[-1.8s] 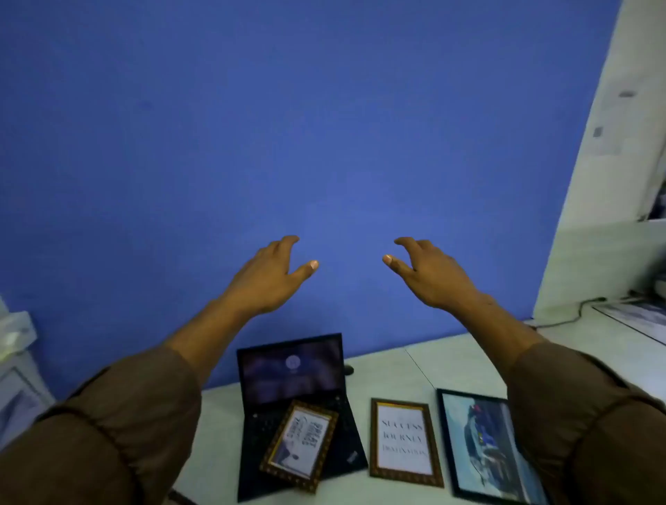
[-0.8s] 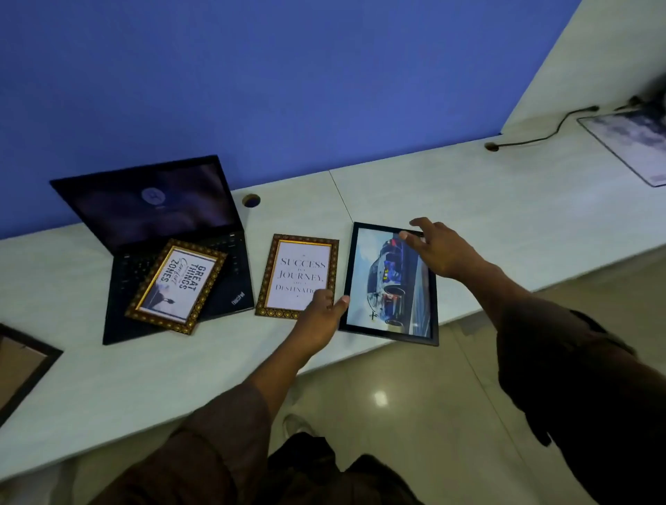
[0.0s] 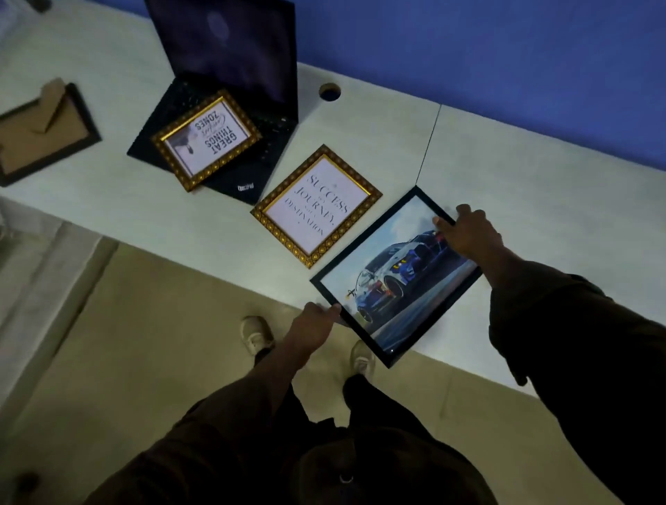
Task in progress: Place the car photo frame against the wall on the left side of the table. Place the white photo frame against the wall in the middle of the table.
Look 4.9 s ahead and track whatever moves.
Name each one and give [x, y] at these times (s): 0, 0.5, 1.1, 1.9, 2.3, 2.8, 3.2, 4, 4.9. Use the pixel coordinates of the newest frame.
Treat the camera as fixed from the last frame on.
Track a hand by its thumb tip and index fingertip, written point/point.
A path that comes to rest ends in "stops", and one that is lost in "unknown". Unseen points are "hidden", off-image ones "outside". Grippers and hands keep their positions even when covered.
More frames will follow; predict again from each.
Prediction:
black-framed car photo: [400, 274] [402, 277] [251, 197] outside outside outside outside outside outside
left hand: [344, 299]/[330, 320] [358, 307]/[332, 314] [193, 244]/[173, 241] outside outside outside outside outside outside
right hand: [435, 218]/[460, 215] [442, 212]/[463, 223] [330, 115]/[338, 130] outside outside outside outside outside/[170, 6] outside

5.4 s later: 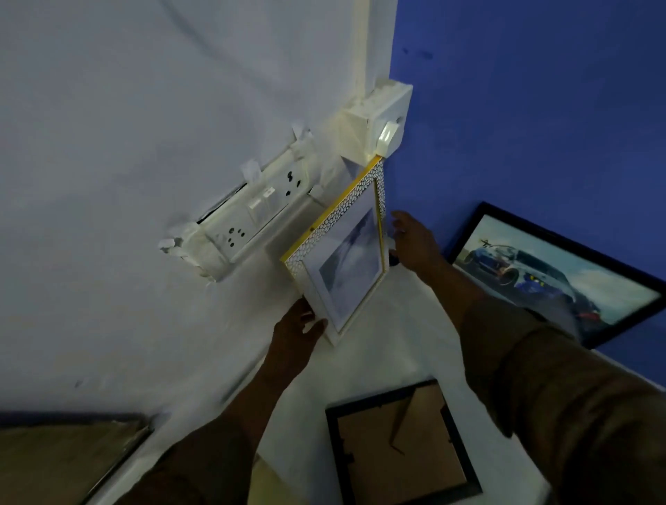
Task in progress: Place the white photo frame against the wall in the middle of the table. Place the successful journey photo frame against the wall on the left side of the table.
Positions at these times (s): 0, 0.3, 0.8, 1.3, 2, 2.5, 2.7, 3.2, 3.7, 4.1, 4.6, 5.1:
white patterned "Small Steps" frame: [343, 253] [343, 256] [412, 350] outside outside hidden hidden outside outside outside outside outside
left hand: [325, 322]/[316, 303] [315, 318]/[315, 306] [337, 359]/[345, 356] outside outside unknown
right hand: [400, 233]/[394, 220] [393, 232]/[390, 230] [544, 285]/[523, 292] outside unknown

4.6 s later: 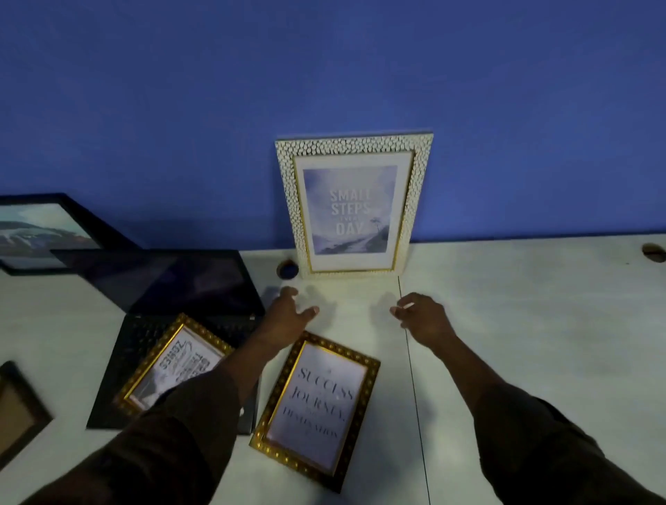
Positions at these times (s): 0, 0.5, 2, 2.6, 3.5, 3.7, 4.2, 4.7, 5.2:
gold "Success Journey" frame: [316, 407] [321, 405] outside outside outside outside outside stops
dark brown "Stay Focused" frame: [16, 413] [16, 413] [16, 413] [16, 413] [16, 413] [16, 413] [16, 413] [16, 413] outside
left hand: [318, 311]/[298, 299] [296, 368]/[286, 379] outside outside outside outside outside outside outside
right hand: [389, 312]/[397, 314] [367, 396]/[370, 407] outside outside outside outside outside outside outside/[19, 388]

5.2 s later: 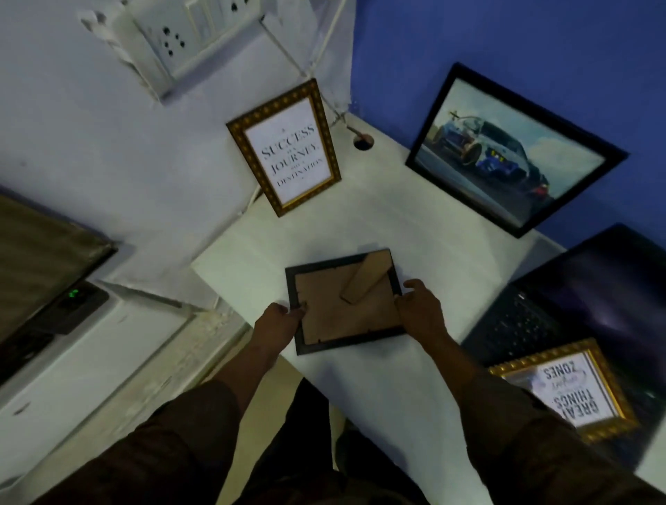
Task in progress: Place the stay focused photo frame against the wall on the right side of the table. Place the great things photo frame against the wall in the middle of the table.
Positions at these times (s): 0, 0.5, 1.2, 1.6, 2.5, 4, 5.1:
dark brown "Stay Focused" frame: [346, 300] [344, 305] [381, 248] [470, 315] outside outside outside
left hand: [304, 305]/[298, 320] [304, 319]/[307, 327] [377, 228]/[378, 253] [417, 308]/[412, 319] outside outside [571, 434]/[551, 423]
right hand: [396, 299]/[403, 285] [392, 313]/[400, 301] [416, 307]/[420, 291] [551, 385]/[531, 374] outside outside outside/[652, 497]

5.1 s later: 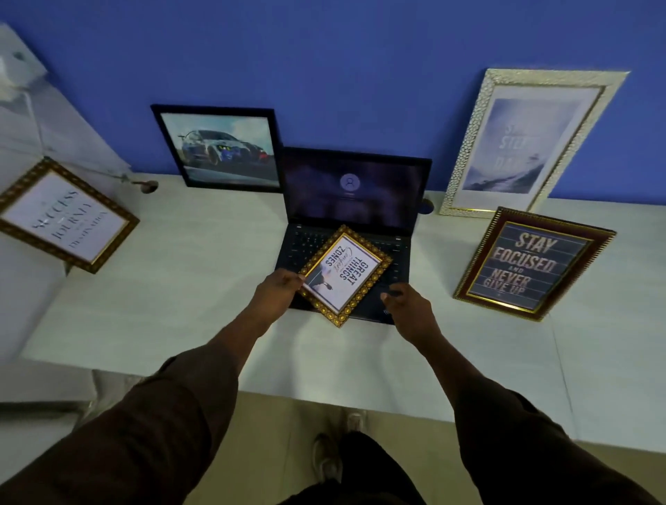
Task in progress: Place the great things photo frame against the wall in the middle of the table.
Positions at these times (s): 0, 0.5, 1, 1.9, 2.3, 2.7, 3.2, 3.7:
gold "Great Things" frame: [342, 275] [344, 274] [316, 274] [140, 282] [138, 252] [162, 235] [168, 227] [175, 235]
left hand: [302, 276]/[303, 281] [318, 265]/[310, 274] [274, 256]/[264, 254] [31, 300]/[85, 297] [36, 243]/[106, 251] [88, 234]/[136, 236] [116, 224]/[146, 224] [129, 229]/[148, 230]
right hand: [384, 291]/[390, 289] [364, 285]/[368, 287] [345, 261]/[339, 246] [183, 244]/[170, 250] [169, 200]/[161, 211] [188, 180]/[177, 203] [197, 178]/[186, 197] [204, 196]/[196, 215]

